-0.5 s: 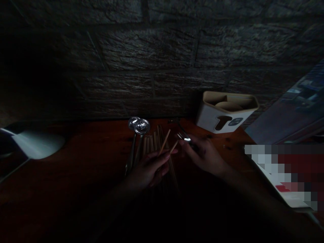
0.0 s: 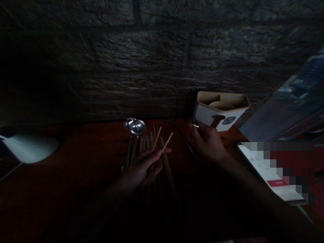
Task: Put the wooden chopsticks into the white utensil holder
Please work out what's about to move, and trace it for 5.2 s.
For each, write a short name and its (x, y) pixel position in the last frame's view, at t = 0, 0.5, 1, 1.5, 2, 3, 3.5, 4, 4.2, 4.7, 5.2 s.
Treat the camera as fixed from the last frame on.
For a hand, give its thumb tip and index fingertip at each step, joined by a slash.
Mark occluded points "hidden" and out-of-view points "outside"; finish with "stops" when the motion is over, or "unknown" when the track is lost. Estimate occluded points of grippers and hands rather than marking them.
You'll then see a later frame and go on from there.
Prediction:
pair of wooden chopsticks: (154, 159) (154, 160) (157, 164) (153, 160) (154, 160) (151, 158) (154, 162) (153, 160) (154, 162) (155, 159) (152, 160)
metal fork: (197, 127) (186, 140) (198, 128) (189, 128) (182, 139) (196, 127) (188, 133) (183, 141) (190, 132) (187, 136) (187, 137)
right hand: (189, 127)/(187, 133) (177, 142)/(170, 139) (190, 127)/(189, 135) (184, 133)/(178, 134) (178, 140)/(179, 148) (188, 128)/(191, 140) (182, 135)/(185, 146) (176, 143)/(182, 156) (183, 134)/(186, 145) (180, 138)/(170, 138) (182, 135)/(175, 138)

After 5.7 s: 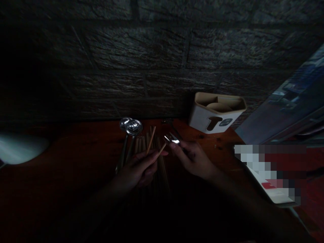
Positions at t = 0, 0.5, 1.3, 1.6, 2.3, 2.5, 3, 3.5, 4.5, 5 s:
metal fork: (177, 142) (181, 137) (176, 142) (189, 131) (185, 133) (184, 136) (180, 141) (177, 142) (186, 135) (188, 133)
left hand: (158, 152)/(167, 152) (159, 152)/(167, 152) (158, 152)/(167, 153) (159, 151)/(166, 152) (159, 152)/(167, 152) (159, 152)/(168, 152) (161, 155)/(167, 156) (159, 152)/(166, 160) (160, 152)/(168, 150) (160, 153)/(167, 149)
right hand: (173, 144)/(172, 151) (176, 142)/(179, 152) (173, 145)/(174, 153) (180, 135)/(182, 146) (178, 138)/(182, 148) (176, 142)/(181, 152) (174, 147)/(176, 156) (171, 149)/(173, 158) (181, 135)/(180, 142) (181, 134)/(174, 136)

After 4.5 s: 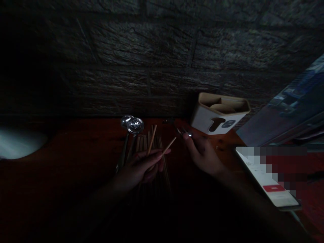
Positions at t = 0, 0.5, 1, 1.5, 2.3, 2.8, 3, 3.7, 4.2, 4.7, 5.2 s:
metal fork: (190, 136) (192, 133) (189, 135) (190, 137) (194, 133) (190, 136) (194, 133) (190, 134) (183, 144) (190, 134) (196, 129)
left hand: (164, 152)/(170, 150) (163, 153)/(169, 149) (164, 156)/(171, 151) (163, 154)/(171, 153) (164, 153)/(172, 156) (165, 154)/(173, 157) (163, 152)/(169, 152) (163, 152)/(171, 153) (163, 152)/(172, 155) (162, 151)/(170, 153) (163, 152)/(171, 156)
right hand: (185, 135)/(183, 142) (184, 135)/(177, 136) (182, 134)/(176, 138) (183, 138)/(172, 145) (185, 133)/(177, 137) (182, 139)/(174, 138) (186, 133)/(179, 134) (182, 137)/(180, 144) (178, 150)/(169, 134) (184, 136)/(182, 141) (187, 133)/(189, 140)

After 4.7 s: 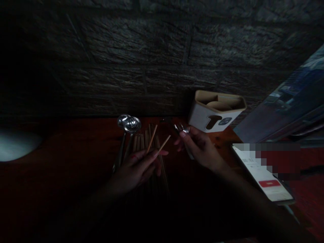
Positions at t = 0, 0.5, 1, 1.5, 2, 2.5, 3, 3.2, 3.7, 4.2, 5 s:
pair of wooden chopsticks: (149, 159) (151, 160) (150, 160) (143, 156) (151, 163) (153, 162) (153, 163) (154, 163) (153, 163) (151, 163) (150, 161)
metal fork: (186, 132) (192, 127) (189, 129) (196, 137) (207, 147) stops
left hand: (158, 150)/(167, 152) (160, 151)/(168, 154) (159, 151)/(168, 153) (154, 144)/(164, 143) (163, 152)/(170, 154) (164, 154)/(171, 156) (167, 157)/(171, 161) (167, 156)/(170, 164) (164, 155)/(170, 154) (165, 157)/(167, 154) (164, 156)/(165, 149)
right hand: (180, 134)/(179, 139) (183, 131)/(186, 138) (179, 134)/(181, 140) (190, 133)/(185, 133) (173, 142)/(169, 136) (180, 133)/(175, 129) (176, 138)/(169, 139) (174, 139)/(168, 141) (176, 139)/(172, 137) (174, 140)/(171, 133) (175, 140)/(173, 138)

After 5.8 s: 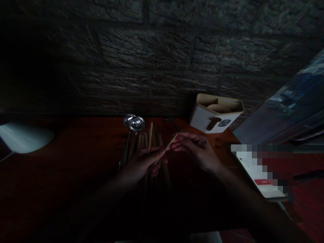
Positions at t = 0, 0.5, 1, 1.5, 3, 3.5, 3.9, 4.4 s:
pair of wooden chopsticks: (154, 157) (156, 161) (162, 169) (159, 167) (160, 169) stops
left hand: (165, 150)/(167, 161) (167, 152)/(174, 160) (173, 162)/(182, 160) (170, 155)/(177, 156) (168, 153)/(177, 157) (168, 151)/(170, 158) (167, 153)/(168, 161) (165, 153)/(169, 162)

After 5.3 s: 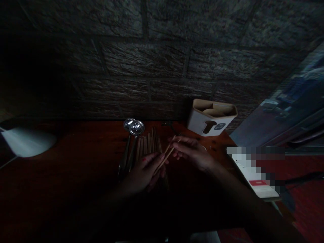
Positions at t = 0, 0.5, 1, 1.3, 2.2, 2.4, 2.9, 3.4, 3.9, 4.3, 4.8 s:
pair of wooden chopsticks: (157, 169) (159, 171) (162, 169) (160, 169) (161, 166) (161, 163) (162, 161) (185, 144) (162, 158) (161, 160) (163, 163)
left hand: (165, 155)/(168, 164) (167, 157)/(175, 164) (167, 159)/(175, 168) (166, 158)/(174, 164) (167, 159)/(173, 166) (165, 158)/(170, 160) (171, 154)/(173, 163) (199, 135)/(200, 151) (169, 151)/(175, 162) (166, 155)/(174, 162) (166, 157)/(173, 167)
right hand: (176, 141)/(171, 141) (174, 140)/(171, 144) (186, 129)/(177, 141) (181, 133)/(175, 142) (186, 130)/(179, 137) (186, 129)/(177, 133) (185, 131)/(183, 135) (216, 117)/(211, 122) (190, 129)/(186, 126) (187, 131)/(185, 129) (192, 127)/(185, 130)

